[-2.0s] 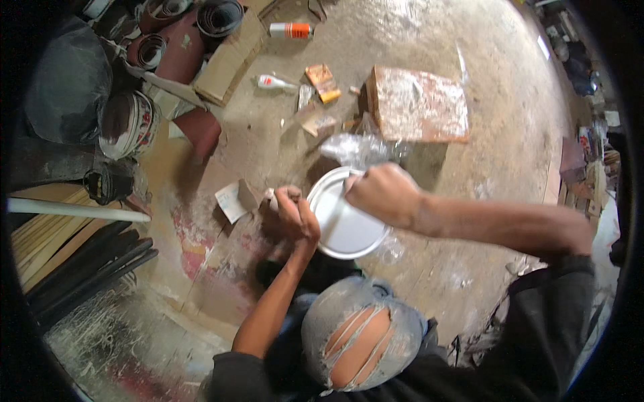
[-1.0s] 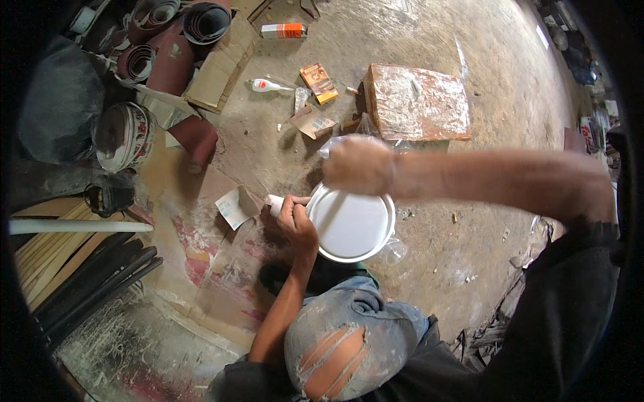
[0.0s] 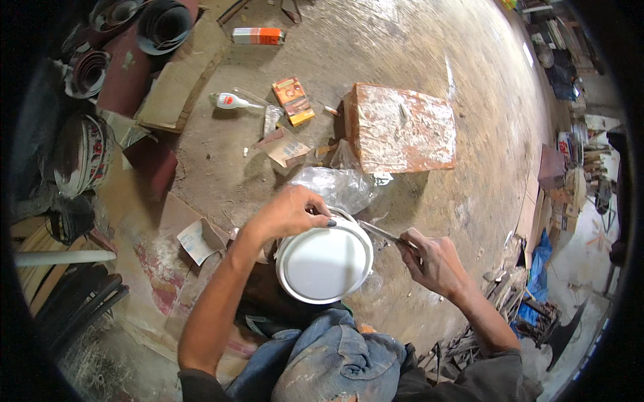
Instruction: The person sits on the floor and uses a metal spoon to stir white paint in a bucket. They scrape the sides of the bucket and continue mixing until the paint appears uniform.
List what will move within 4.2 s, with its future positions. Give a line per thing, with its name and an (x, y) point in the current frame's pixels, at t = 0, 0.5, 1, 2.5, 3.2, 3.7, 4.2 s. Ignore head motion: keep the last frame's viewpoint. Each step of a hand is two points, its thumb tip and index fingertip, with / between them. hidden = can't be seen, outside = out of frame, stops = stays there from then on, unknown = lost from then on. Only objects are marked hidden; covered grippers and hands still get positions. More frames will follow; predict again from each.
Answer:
flat metal knife: (389, 237) (373, 235) (346, 222) (313, 232) (305, 245) (306, 237) (283, 223)
left hand: (324, 221)/(323, 215) (320, 218)/(320, 217) (307, 223)/(314, 214) (283, 248)/(282, 239) (286, 273)/(285, 254) (288, 271)/(274, 263) (267, 264)/(258, 257)
right hand: (403, 252)/(405, 245) (390, 255)/(387, 234) (364, 237)/(373, 228) (351, 233)/(325, 218) (329, 270)/(317, 253) (337, 254)/(329, 241) (280, 215)/(276, 201)

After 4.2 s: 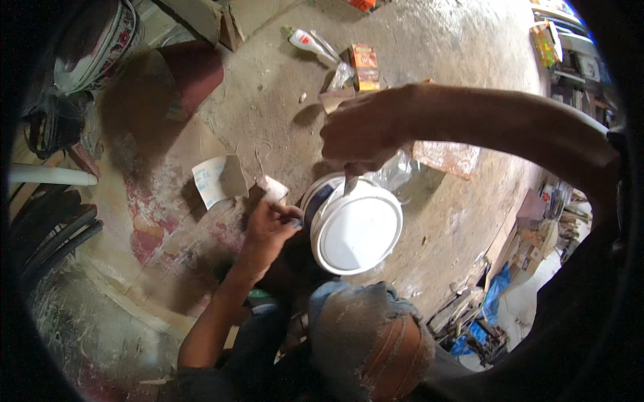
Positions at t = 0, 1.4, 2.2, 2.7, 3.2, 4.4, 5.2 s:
flat metal knife: (350, 182) (353, 182) (362, 202) (357, 196) (345, 172) (381, 202) (378, 193)
left hand: (297, 223)/(288, 213) (346, 182)/(344, 155) (316, 234)/(324, 210) (317, 233)/(322, 210) (339, 187)/(329, 163) (335, 201)/(336, 194) (328, 211)/(329, 194)
right hand: (352, 173)/(347, 157) (352, 159)/(360, 150) (393, 221)/(381, 198) (385, 205)/(372, 187) (343, 154)/(334, 144) (400, 214)/(386, 191) (399, 203)/(379, 185)

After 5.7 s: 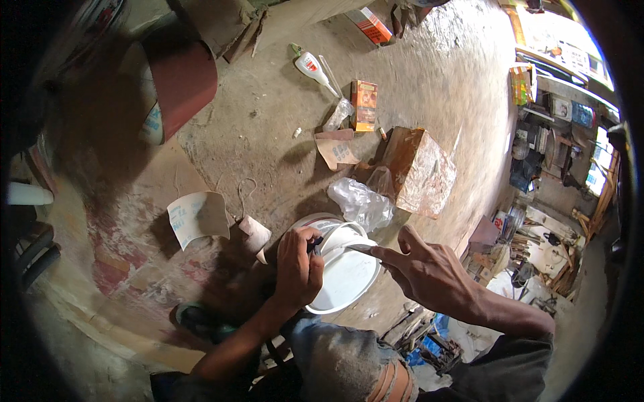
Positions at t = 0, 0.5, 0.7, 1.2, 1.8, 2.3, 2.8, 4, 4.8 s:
flat metal knife: (366, 249) (373, 247) (372, 248) (367, 248) (366, 253) (359, 257) (385, 256) (363, 260) (387, 263)
white plastic paint bucket with lid: (337, 265) (337, 265) (336, 264) (334, 262) (337, 267) (341, 268) (343, 268) (337, 260) (352, 268)
left hand: (317, 255)/(316, 234) (328, 260)/(324, 245) (336, 264)/(322, 248) (325, 264)/(321, 250) (317, 263)/(305, 256) (326, 263)/(316, 253) (323, 264)/(312, 247) (330, 270)/(315, 262) (335, 255)/(343, 239)
right hand: (392, 271)/(377, 250) (397, 252)/(387, 245) (396, 259)/(387, 250) (387, 270)/(377, 256) (375, 280)/(368, 254) (363, 285)/(369, 259) (384, 276)/(388, 263) (371, 266)/(367, 286) (394, 274)/(387, 284)

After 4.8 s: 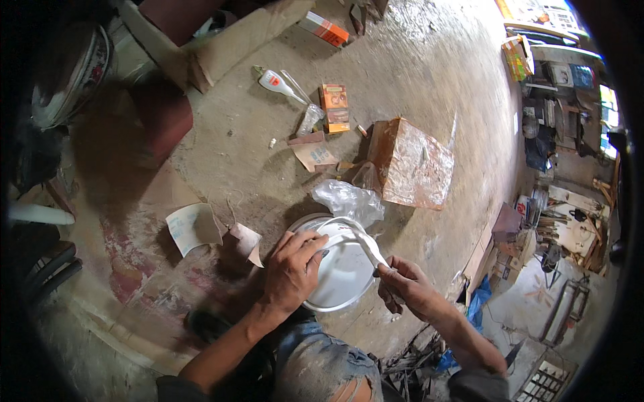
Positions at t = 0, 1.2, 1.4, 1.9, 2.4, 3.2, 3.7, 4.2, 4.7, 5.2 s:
flat metal knife: (375, 257) (355, 258) (353, 254) (350, 260) (359, 259) (365, 250) (369, 257) (369, 250) (356, 265) (384, 261)
white plastic paint bucket with lid: (337, 264) (325, 255) (324, 254) (326, 255) (330, 260) (328, 257) (328, 255) (327, 256) (330, 254) (335, 262)
left hand: (320, 253)/(325, 237) (317, 268)/(299, 255) (309, 268)/(298, 258) (302, 266)/(296, 259) (314, 266)/(300, 251) (316, 269)/(310, 255) (318, 264)/(318, 241) (318, 266)/(319, 245) (320, 271)/(301, 258) (338, 243)/(335, 233)
right hand: (382, 268)/(379, 279) (366, 266)/(374, 292) (363, 259)/(371, 287) (355, 272)/(349, 291) (368, 276)/(389, 271) (359, 263)/(368, 273) (384, 270)/(385, 285) (383, 255)/(391, 273) (359, 277)/(350, 298) (380, 274)/(377, 282)

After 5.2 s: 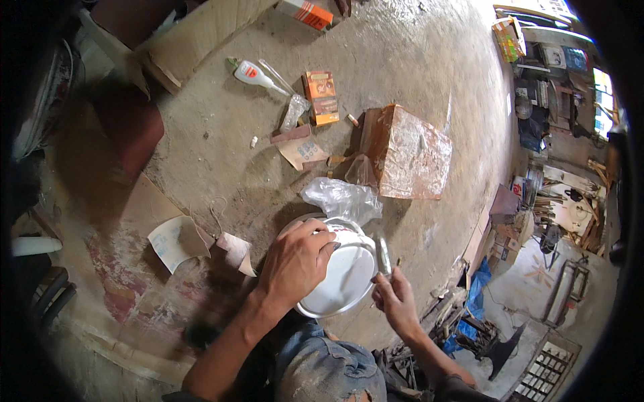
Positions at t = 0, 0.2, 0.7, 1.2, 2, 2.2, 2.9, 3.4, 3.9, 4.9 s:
flat metal knife: (384, 261) (374, 268) (379, 254) (373, 255) (351, 268) (356, 253) (367, 265) (358, 260) (359, 259) (357, 273)
left hand: (334, 248)/(330, 237) (326, 239)/(328, 230) (316, 267)/(301, 252) (317, 269)/(305, 255) (313, 277)/(302, 263) (313, 275)/(304, 261) (312, 261)/(310, 248) (312, 281)/(296, 267) (314, 281)/(298, 267) (321, 284)/(306, 270)
right hand: (381, 276)/(378, 284) (377, 280)/(372, 299) (393, 258)/(405, 280) (388, 262)/(401, 283) (351, 273)/(347, 296) (363, 263)/(351, 283) (375, 281)/(386, 296) (365, 278)/(383, 288) (364, 263)/(357, 284) (360, 294)/(366, 314)

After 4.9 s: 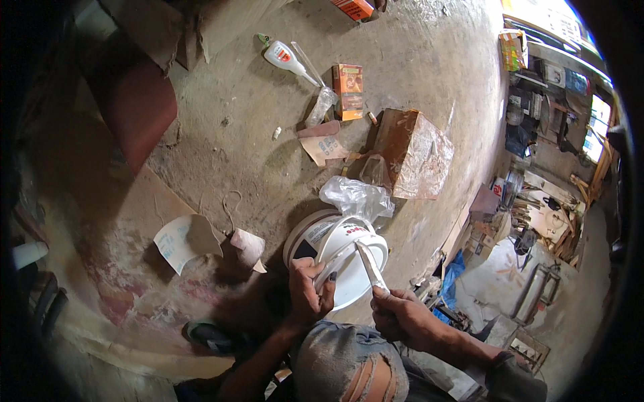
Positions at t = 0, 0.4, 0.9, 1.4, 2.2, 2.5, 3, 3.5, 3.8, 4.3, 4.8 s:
flat metal knife: (372, 271) (368, 270) (409, 252) (381, 255) (388, 251) (379, 260) (370, 236) (364, 216) (386, 216) (455, 273) (394, 281)
white plastic paint bucket with lid: (339, 260) (342, 261) (356, 271) (351, 266) (353, 268) (354, 266) (346, 263) (349, 272) (362, 274) (362, 279) (342, 282)
left hand: (334, 280)/(319, 267) (329, 280)/(311, 269) (331, 253)/(334, 241) (339, 235)/(335, 229) (326, 253)/(323, 245) (328, 259)/(324, 250) (300, 269)/(294, 259) (301, 265)/(296, 254) (326, 271)/(328, 258) (372, 263)/(371, 251) (316, 271)/(309, 253)
right hand: (375, 291)/(381, 310) (367, 288)/(368, 316) (386, 266)/(382, 272) (381, 271)/(389, 262) (414, 276)/(408, 256) (401, 283)/(397, 261) (374, 231)/(376, 224) (356, 213)/(366, 192) (390, 206)/(393, 198) (468, 260)/(464, 265) (443, 252)/(408, 241)

